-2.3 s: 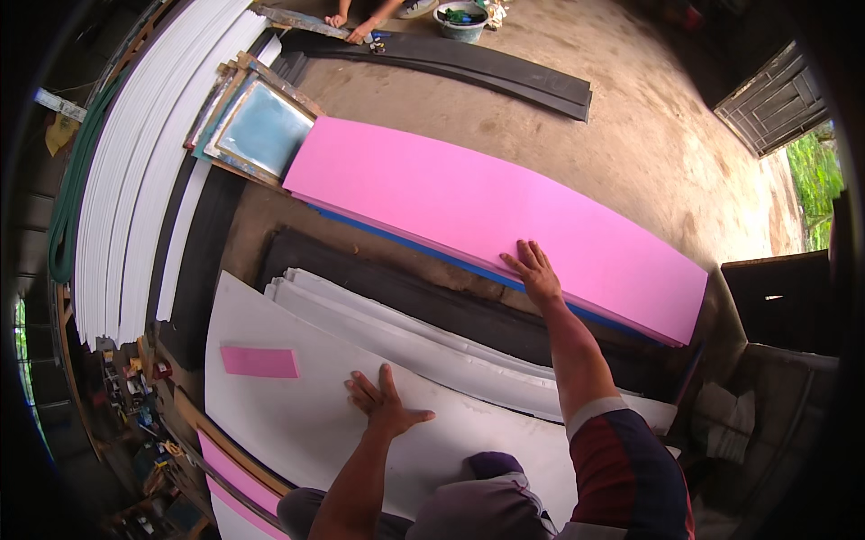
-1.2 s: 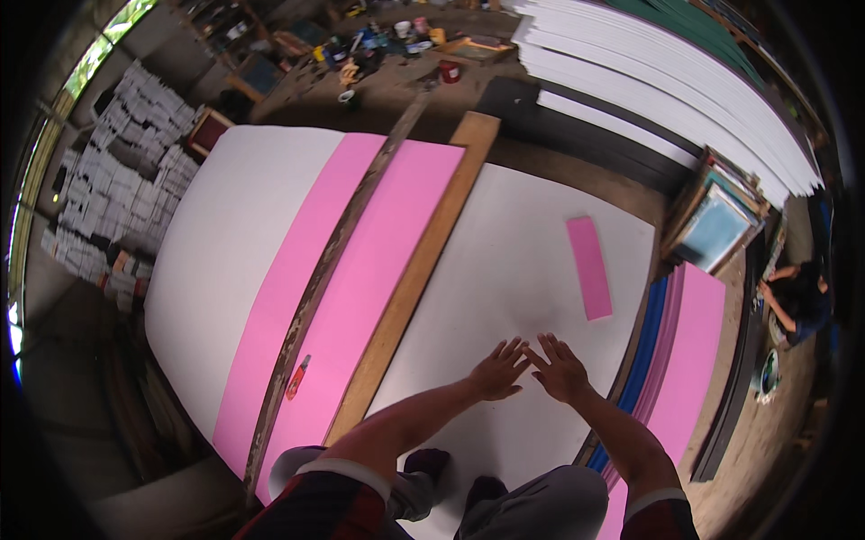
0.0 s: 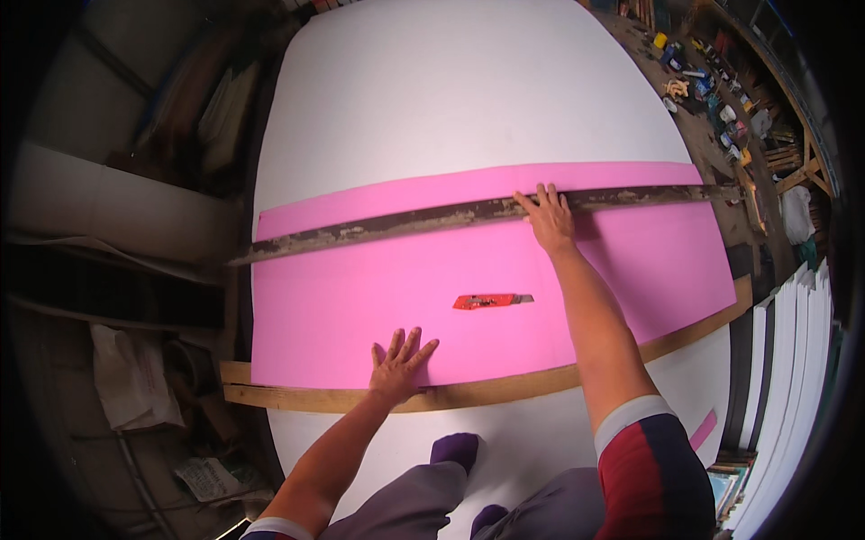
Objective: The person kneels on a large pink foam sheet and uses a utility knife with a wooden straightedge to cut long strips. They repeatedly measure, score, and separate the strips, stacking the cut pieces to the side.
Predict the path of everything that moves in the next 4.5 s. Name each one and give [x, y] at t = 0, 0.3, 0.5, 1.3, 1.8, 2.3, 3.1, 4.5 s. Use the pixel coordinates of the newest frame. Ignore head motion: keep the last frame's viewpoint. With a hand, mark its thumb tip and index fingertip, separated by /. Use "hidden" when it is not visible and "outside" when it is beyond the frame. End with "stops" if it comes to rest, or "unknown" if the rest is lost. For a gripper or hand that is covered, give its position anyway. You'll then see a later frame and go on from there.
large pink foam sheet: [487, 270] [487, 270] [494, 271] [511, 300] [493, 304] stops
long worn wooden straightedge: [480, 211] [491, 207] [491, 207] [491, 207] [496, 236] [484, 210] [463, 187] [478, 162]
left hand: [432, 393]/[435, 341] [425, 389]/[431, 345] [419, 384]/[430, 346] [397, 402]/[410, 375] [422, 394]/[425, 334] [431, 405]/[433, 346] unknown
right hand: [530, 218]/[516, 192] [552, 316]/[558, 283] [571, 360]/[574, 319] [553, 390]/[563, 361] [542, 255]/[551, 219] [527, 224]/[535, 197] [442, 233]/[446, 202] [568, 405]/[572, 378]

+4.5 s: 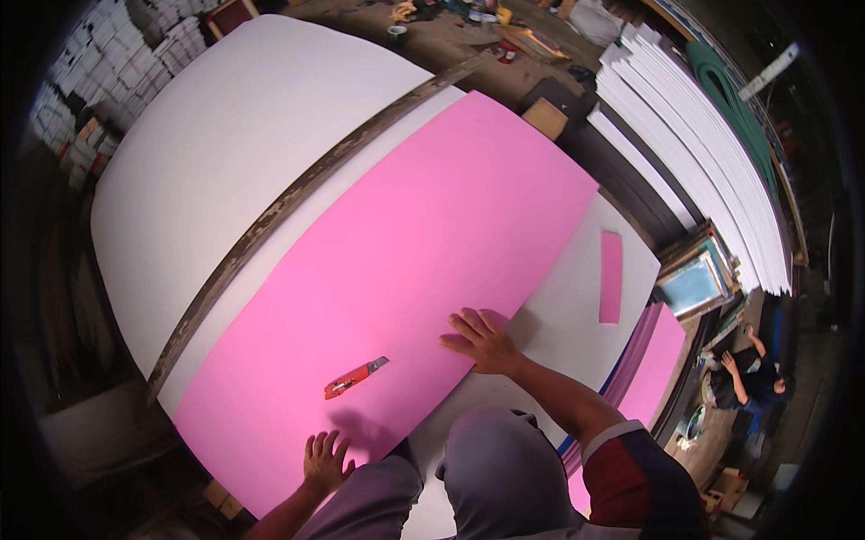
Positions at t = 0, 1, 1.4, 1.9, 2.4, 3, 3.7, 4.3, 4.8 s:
small pink foam template strip: [611, 277] [614, 274] [471, 261] [239, 386] [219, 497] [246, 532] [253, 533] [236, 528] [244, 518]
left hand: [355, 462]/[347, 437] [533, 313]/[525, 293] [401, 232]/[389, 228] [243, 390]/[239, 386] [265, 492]/[267, 490] [296, 520]/[297, 519] [300, 517]/[301, 517] [273, 505]/[261, 507] [246, 475]/[239, 474]
right hand: [465, 354]/[443, 335] [575, 314]/[598, 300] [487, 302]/[497, 271] [307, 320]/[305, 274] [247, 430]/[222, 409] [257, 476]/[231, 466] [253, 472]/[228, 463] [254, 476]/[230, 466] [266, 450]/[250, 428]

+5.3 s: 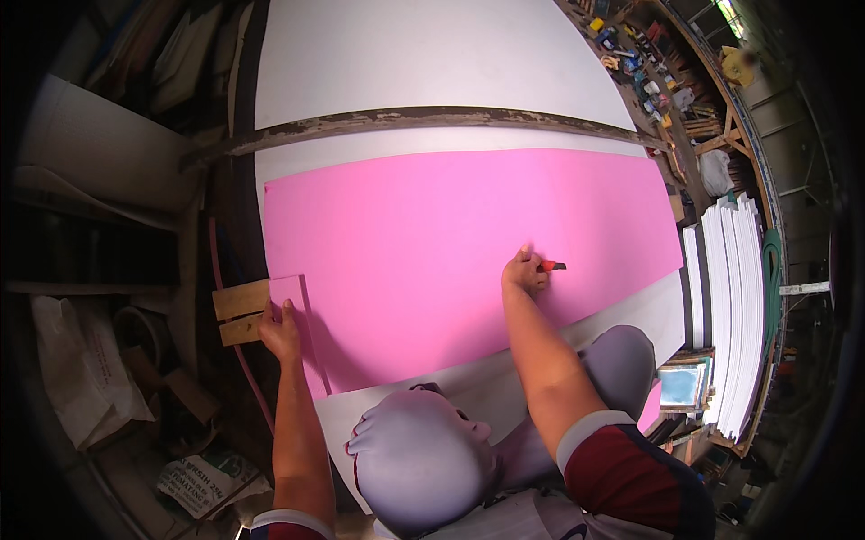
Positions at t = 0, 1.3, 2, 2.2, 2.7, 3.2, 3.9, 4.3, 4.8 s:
small pink foam template strip: [299, 336] [308, 327] [309, 331] [333, 294] [293, 236] [287, 221] [309, 230] [454, 212] [541, 274]
red utility knife: [545, 266] [290, 274] [343, 272] [343, 269] [316, 259] [300, 257] [343, 232] [493, 214] [591, 288]
left hand: [287, 300]/[270, 297] [301, 298]/[283, 294] [309, 288]/[298, 284] [309, 265]/[301, 264] [271, 212]/[263, 212] [280, 263]/[281, 259] [334, 274]/[322, 266] [433, 302]/[425, 270] [504, 300]/[480, 308]
right hand: [521, 250]/[536, 256] [317, 269]/[293, 268] [346, 290]/[355, 285] [339, 282]/[352, 283] [319, 284]/[325, 252] [310, 277]/[313, 247] [343, 252]/[353, 244] [487, 237]/[494, 230] [571, 315]/[574, 312]

